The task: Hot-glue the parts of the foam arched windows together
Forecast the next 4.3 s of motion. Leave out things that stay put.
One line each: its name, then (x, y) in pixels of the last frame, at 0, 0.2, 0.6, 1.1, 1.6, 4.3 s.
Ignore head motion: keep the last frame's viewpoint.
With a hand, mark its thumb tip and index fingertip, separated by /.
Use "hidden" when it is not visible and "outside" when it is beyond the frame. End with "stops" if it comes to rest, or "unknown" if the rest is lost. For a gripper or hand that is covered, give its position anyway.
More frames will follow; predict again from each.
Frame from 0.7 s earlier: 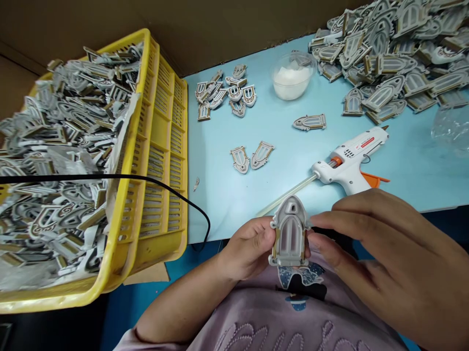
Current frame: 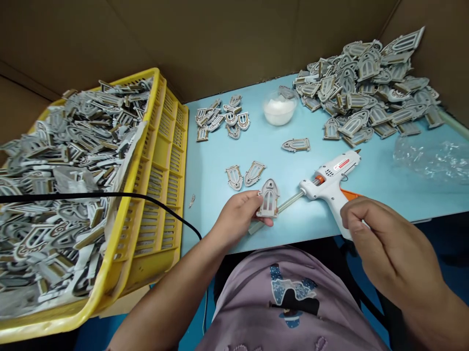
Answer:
grey foam arched window with gold trim: (269, 199) (275, 181) (296, 171) stops
grey foam arched window with gold trim: (254, 174) (254, 173) (253, 173) (277, 225) (261, 246) (275, 247)
left hand: (265, 196)/(272, 209) (275, 176)/(278, 177) (262, 179)/(247, 168) (277, 243)/(273, 207) (261, 280)/(272, 225) (263, 244)/(291, 227)
right hand: (352, 219)/(350, 234) (353, 228)/(358, 246) (347, 235)/(349, 235) (321, 247)/(321, 223) (273, 268)/(285, 235) (321, 242)/(298, 224)

